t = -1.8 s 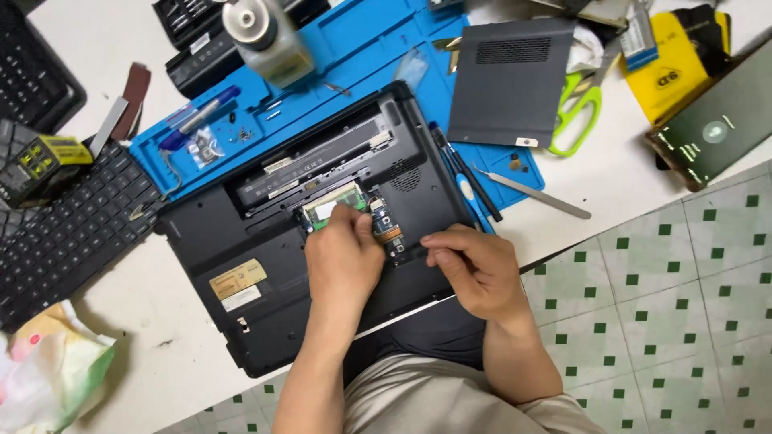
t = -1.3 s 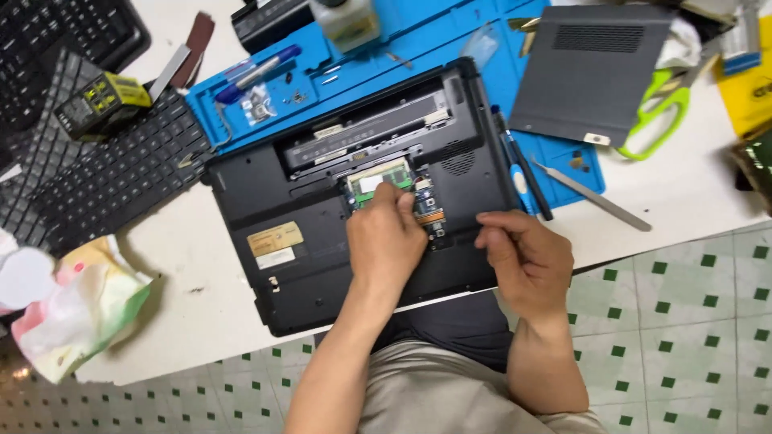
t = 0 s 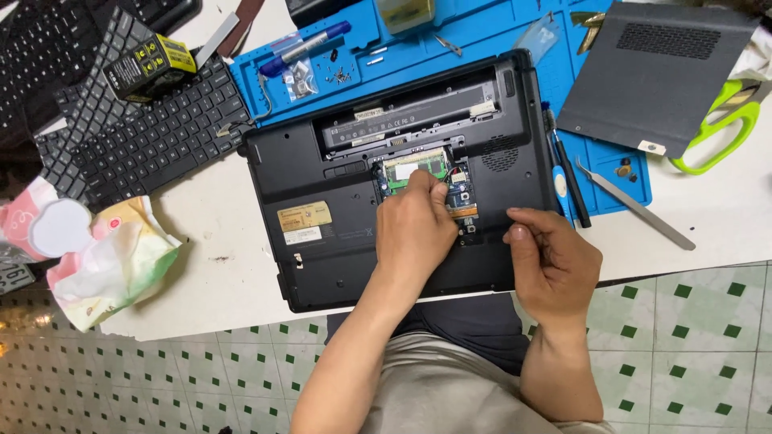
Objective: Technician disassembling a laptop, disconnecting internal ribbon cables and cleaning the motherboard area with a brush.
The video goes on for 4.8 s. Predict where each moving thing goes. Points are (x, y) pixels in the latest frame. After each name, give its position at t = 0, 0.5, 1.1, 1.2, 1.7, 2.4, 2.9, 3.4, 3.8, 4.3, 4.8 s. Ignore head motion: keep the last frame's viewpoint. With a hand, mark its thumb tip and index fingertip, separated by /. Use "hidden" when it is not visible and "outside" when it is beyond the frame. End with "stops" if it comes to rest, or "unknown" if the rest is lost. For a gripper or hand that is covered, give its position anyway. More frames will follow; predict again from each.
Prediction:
black curved-tip tweezers: hidden hidden hidden hidden (392, 195) (308, 218) stops
left hand: (440, 188)/(437, 201) (441, 190)/(437, 200) (434, 190)/(434, 199) (437, 190)/(434, 198) (391, 204)/(389, 198) (310, 219)/(311, 209) stops
right hand: (521, 224)/(512, 214) (525, 224)/(515, 218) (524, 223)/(522, 217) (525, 224)/(523, 217) (528, 217)/(525, 210) (466, 164)/(460, 165) (472, 165)/(465, 170) (464, 169)/(475, 192) (457, 166)/(468, 184) (453, 172)/(471, 177) (455, 173)/(472, 186)

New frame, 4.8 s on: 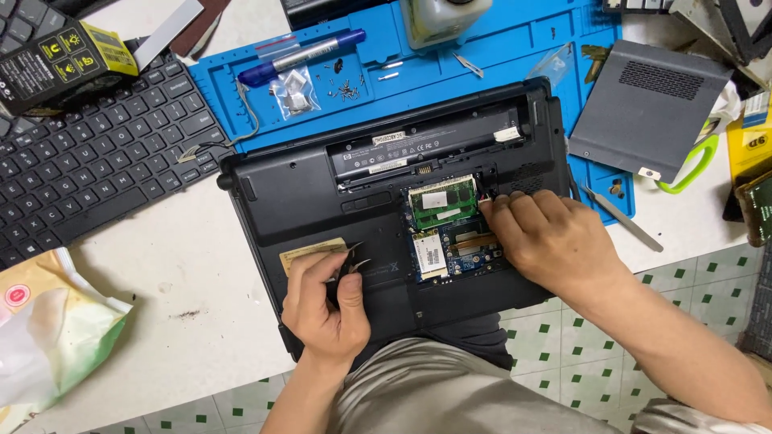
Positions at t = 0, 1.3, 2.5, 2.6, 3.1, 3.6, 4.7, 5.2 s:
black curved-tip tweezers: (343, 268) (343, 261) (540, 285) (559, 267) (575, 209) (550, 195) (509, 200) (501, 198)
left hand: (351, 275)/(345, 256) (347, 271)/(342, 253) (517, 284)/(514, 267) (472, 241)/(487, 243) (450, 189)/(446, 188) (428, 153)/(422, 151) (284, 130)/(279, 129) (296, 128)/(293, 125)
right hand: (486, 203)/(507, 217) (501, 209)/(525, 231) (540, 295)/(532, 262) (558, 277)/(557, 247) (577, 218)/(571, 200) (560, 205)/(545, 182) (522, 190)/(515, 201) (519, 193)/(508, 195)

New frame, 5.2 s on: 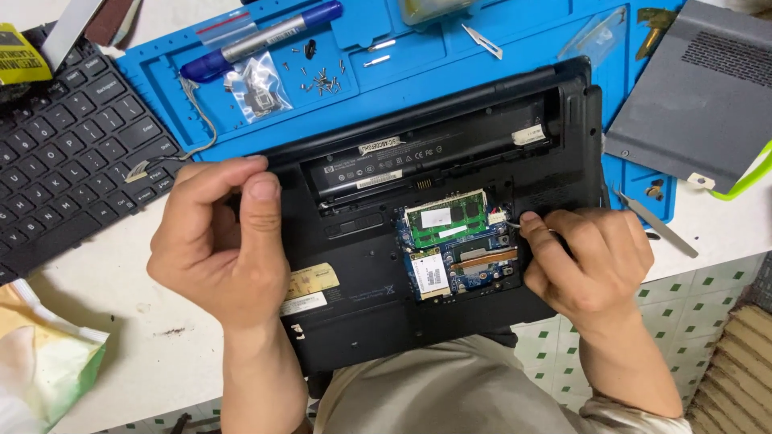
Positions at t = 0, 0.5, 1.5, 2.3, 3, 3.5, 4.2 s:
left hand: (260, 173)/(257, 166) (260, 166)/(257, 159) (265, 164)/(266, 155) (273, 163)/(272, 155) (271, 159)/(269, 153) stops
right hand: (541, 222)/(528, 221) (545, 221)/(530, 219) (568, 229)/(550, 258) (539, 220)/(534, 234) (542, 215)/(536, 259) (558, 227)/(536, 227) (552, 219)/(542, 237)

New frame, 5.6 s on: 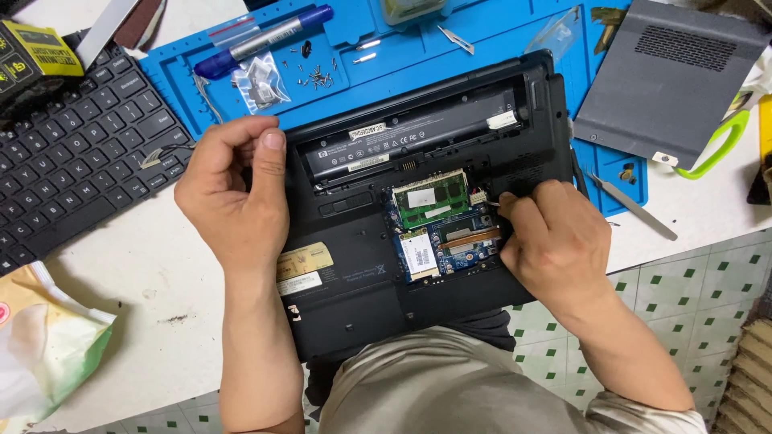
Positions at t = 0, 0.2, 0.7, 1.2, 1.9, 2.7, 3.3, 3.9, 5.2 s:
right hand: (529, 203)/(521, 219) (526, 200)/(518, 220) (522, 198)/(516, 221) (517, 196)/(520, 232) (518, 198)/(516, 231) (527, 200)/(513, 195) (547, 206)/(518, 208) (531, 201)/(514, 203) (532, 210)/(511, 206)

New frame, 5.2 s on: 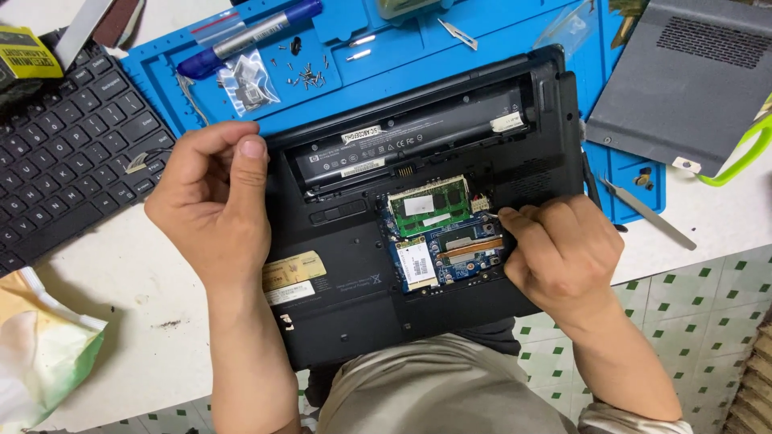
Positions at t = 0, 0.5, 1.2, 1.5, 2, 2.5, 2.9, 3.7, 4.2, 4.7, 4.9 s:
black laptop: (390, 212) (389, 215) (391, 214) (391, 214) (390, 216) (390, 216) (390, 219) (392, 238) (398, 242) stops
black curved-tip tweezers: (496, 215) (497, 228) (489, 231) (487, 231) (489, 235) (493, 234) (502, 253) (525, 330) (533, 305) (544, 290) (543, 288)
white cable connector with wires: (480, 204) (480, 204) (480, 204) (480, 204) (480, 204) (480, 204) (480, 204) (480, 209) (489, 195) (484, 186) (485, 187)
left hand: (251, 137)/(248, 130) (251, 138)/(248, 131) (253, 137)/(251, 129) (253, 137)/(251, 129) (254, 140)/(251, 132) (253, 139)/(251, 131) (255, 134)/(254, 128) (266, 141)/(271, 131) (276, 141)/(283, 137) (479, 209)/(483, 197) (483, 200)/(486, 196)
right hand: (536, 220)/(513, 216) (536, 212)/(516, 219) (529, 214)/(509, 216) (531, 213)/(510, 219) (535, 229)/(509, 214) (537, 230)/(511, 221) (529, 218)/(505, 228) (522, 222)/(511, 219) (523, 203)/(516, 198) (520, 193)/(515, 187) (519, 195)/(515, 189)

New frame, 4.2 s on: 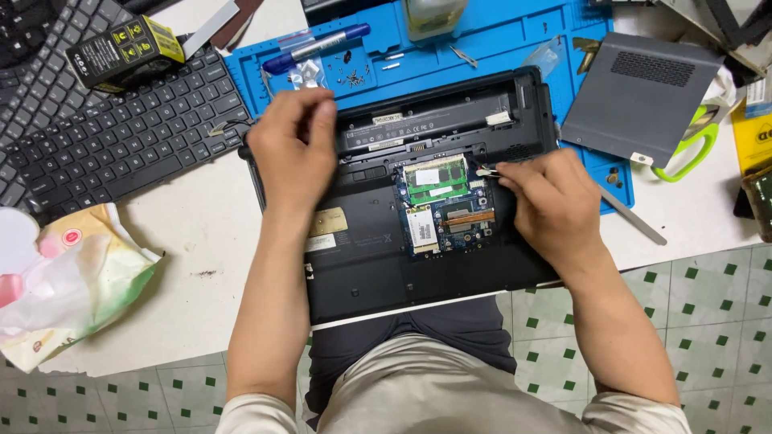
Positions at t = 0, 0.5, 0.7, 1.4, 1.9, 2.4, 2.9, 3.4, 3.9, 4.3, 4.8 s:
black curved-tip tweezers: (496, 175) (503, 152) (504, 155) (637, 146) (637, 157) stops
blue and white toothbrush: hidden hidden hidden (569, 209) (569, 209) (569, 209) (569, 209) (570, 197) (586, 196) (604, 199) (603, 200)
white cable connector with wires: (482, 172) (478, 161) (480, 163) (479, 161) stops
left hand: (327, 100)/(333, 95) (471, 169)/(475, 157) (475, 163)/(477, 157) (479, 161)/(475, 155) stops
right hand: (507, 169)/(502, 167) (504, 158)/(500, 155) (503, 161)/(500, 157) (596, 152)/(611, 140) (616, 156)/(627, 146) outside (577, 252)/(573, 241) (579, 249)/(585, 226) (616, 245)/(606, 233) (631, 235)/(614, 255) (611, 250)/(596, 252)

